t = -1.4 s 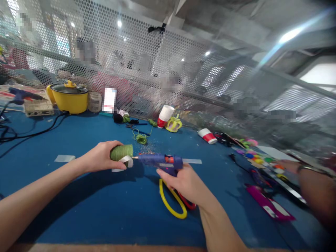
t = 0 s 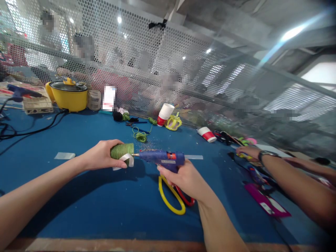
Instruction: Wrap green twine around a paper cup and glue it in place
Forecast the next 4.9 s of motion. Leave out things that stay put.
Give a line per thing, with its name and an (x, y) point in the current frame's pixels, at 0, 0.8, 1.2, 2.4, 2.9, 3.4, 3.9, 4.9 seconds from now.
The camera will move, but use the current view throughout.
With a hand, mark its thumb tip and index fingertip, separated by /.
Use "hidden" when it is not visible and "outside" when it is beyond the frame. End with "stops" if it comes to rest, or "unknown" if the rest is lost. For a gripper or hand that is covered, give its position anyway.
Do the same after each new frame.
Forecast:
blue hot glue gun: (165, 158) (166, 155) (166, 151) (165, 156) (163, 157) (164, 154) (165, 154) (165, 158)
white ribbon strip: (128, 158) (129, 163) (129, 166) (128, 158) (128, 159) (128, 163) (129, 162) (127, 156)
right hand: (158, 166)/(163, 173) (158, 162)/(164, 172) (158, 158)/(160, 167) (156, 164)/(160, 169) (155, 164)/(161, 171) (156, 161)/(158, 166) (156, 161)/(160, 168) (156, 165)/(160, 172)

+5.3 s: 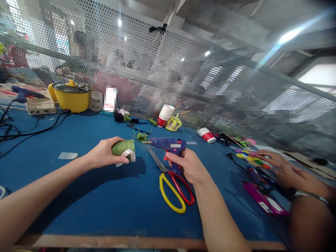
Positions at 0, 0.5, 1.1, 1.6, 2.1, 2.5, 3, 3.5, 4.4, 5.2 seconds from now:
paper cup wrapped in green twine: (123, 149) (124, 148) (126, 149) (132, 151) (132, 159) (129, 163) (126, 170) (123, 179) (124, 170) (126, 166)
white ribbon strip: (129, 153) (130, 152) (129, 151) (131, 154) (133, 154) (132, 158) (130, 162) (131, 168) (132, 157) (130, 153)
left hand: (129, 159)/(125, 143) (131, 158)/(126, 144) (134, 156)/(129, 149) (131, 156)/(132, 147) (128, 149)/(127, 152) (127, 150)/(125, 153) (127, 153)/(122, 155) (127, 157)/(128, 155) (131, 152)/(135, 149) (134, 171)/(133, 145)
right hand: (165, 152)/(169, 156) (168, 147)/(176, 158) (133, 155)/(129, 153) (137, 155)/(135, 157) (139, 159)/(139, 164) (138, 165)/(138, 169) (136, 170)/(137, 175) (137, 177)/(137, 180) (134, 163)/(136, 168) (133, 159)/(136, 165)

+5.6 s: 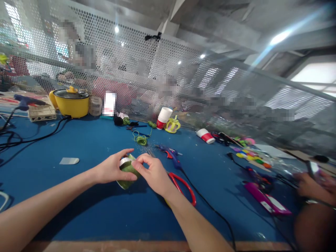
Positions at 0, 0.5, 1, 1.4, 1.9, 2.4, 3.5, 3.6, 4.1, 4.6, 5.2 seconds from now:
paper cup wrapped in green twine: (128, 172) (131, 168) (131, 166) (130, 165) (129, 165) (130, 168) (129, 165) (129, 166) (128, 155) stops
white ribbon strip: (127, 159) (133, 154) (136, 154) (136, 152) (134, 151) (133, 154) (133, 150) (133, 151) (129, 161) (133, 166) (130, 167)
left hand: (136, 177)/(134, 150) (135, 169)/(137, 157) (132, 166)/(138, 158) (130, 163)/(139, 159) (131, 162)/(137, 160) (137, 172)/(137, 161) (133, 162)/(137, 159) (134, 164)/(136, 156) (134, 169)/(132, 142) (135, 167)/(133, 150) (132, 163)/(126, 149)
right hand: (133, 161)/(136, 169) (138, 156)/(141, 165) (146, 153)/(139, 160) (147, 155)/(140, 163) (141, 156)/(140, 166) (139, 156)/(140, 167) (139, 156)/(138, 164) (140, 156)/(139, 164) (138, 162)/(139, 162) (136, 164)/(135, 164) (172, 154)/(176, 156)

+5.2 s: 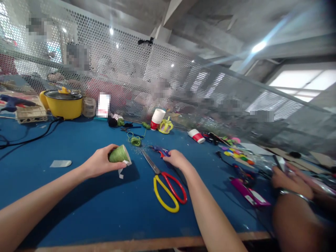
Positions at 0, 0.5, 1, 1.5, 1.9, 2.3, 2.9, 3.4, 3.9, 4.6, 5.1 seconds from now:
paper cup wrapped in green twine: (120, 155) (118, 154) (116, 155) (116, 156) (117, 157) (118, 160) (120, 162) (121, 162) (118, 153) (119, 154) (128, 153)
blue hot glue gun: (164, 153) (167, 145) (156, 159) (156, 160) (155, 158) (155, 157) (155, 156) (154, 154) (165, 141) (161, 152) (161, 152)
white ribbon strip: (123, 167) (123, 162) (120, 164) (119, 166) (119, 168) (119, 172) (123, 171) (124, 173) (124, 161) (123, 160) (126, 155)
left hand: (125, 163)/(120, 150) (125, 161)/(120, 148) (123, 159)/(120, 150) (124, 161)/(120, 151) (124, 163)/(121, 153) (125, 168)/(123, 154) (124, 171)/(124, 153) (124, 172)/(125, 154) (124, 160)/(120, 146) (126, 155)/(123, 150) (123, 162)/(127, 148)
right hand: (165, 154)/(169, 155) (161, 153)/(160, 156) (151, 166)/(150, 168) (150, 167)/(150, 168) (149, 166)/(149, 167) (150, 165)/(149, 167) (150, 163)/(150, 166) (150, 162)/(151, 165) (162, 144)/(163, 151) (131, 161)/(127, 157) (137, 156)/(137, 160)

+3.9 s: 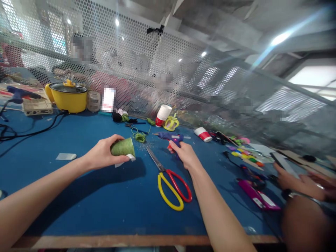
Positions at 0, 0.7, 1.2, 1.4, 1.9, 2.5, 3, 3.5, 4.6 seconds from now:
paper cup wrapped in green twine: (123, 148) (124, 150) (133, 150) (132, 154) (128, 161) (125, 167) (124, 171) (122, 175) (127, 156)
blue hot glue gun: (172, 139) (169, 150) stops
white ribbon strip: (129, 157) (128, 157) (131, 151) (131, 152) (131, 156) (130, 160) (129, 164) (129, 166) (130, 148)
left hand: (129, 156)/(125, 142) (132, 152)/(128, 146) (128, 158)/(133, 144) (128, 155)/(133, 151) (126, 147)/(125, 149) (126, 150)/(123, 151) (126, 153)/(122, 154) (127, 152)/(133, 154) (135, 163)/(131, 145)
right hand: (169, 141)/(169, 148) (136, 157)/(133, 154) (143, 153)/(143, 157) (141, 156)/(140, 159) (139, 162)/(138, 166) (137, 169)/(138, 173) (137, 173)/(137, 176) (137, 177)/(139, 182) (136, 159)/(136, 166)

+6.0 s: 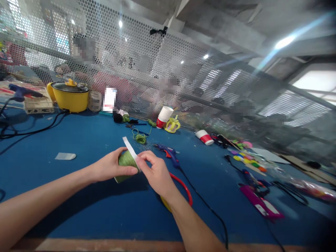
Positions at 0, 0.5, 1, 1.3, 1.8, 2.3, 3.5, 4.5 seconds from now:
paper cup wrapped in green twine: (128, 165) (129, 163) (127, 167) (127, 168) (128, 167) (127, 166) (126, 149) (128, 152)
white ribbon strip: (131, 150) (134, 156) (130, 150) (130, 150) (134, 153) (130, 149) (137, 147) (137, 156)
left hand: (137, 169)/(132, 152) (138, 176)/(130, 149) (136, 163)/(134, 157) (138, 167)/(135, 157) (135, 157)/(136, 161) (137, 162)/(134, 157) (130, 155)/(129, 141) (132, 150)/(129, 149)
right hand: (138, 155)/(137, 165) (135, 155)/(135, 167) (137, 155)/(137, 165) (137, 154)/(139, 166) (143, 151)/(139, 164) (139, 155)/(139, 164) (149, 155)/(140, 155) (136, 158)/(138, 159)

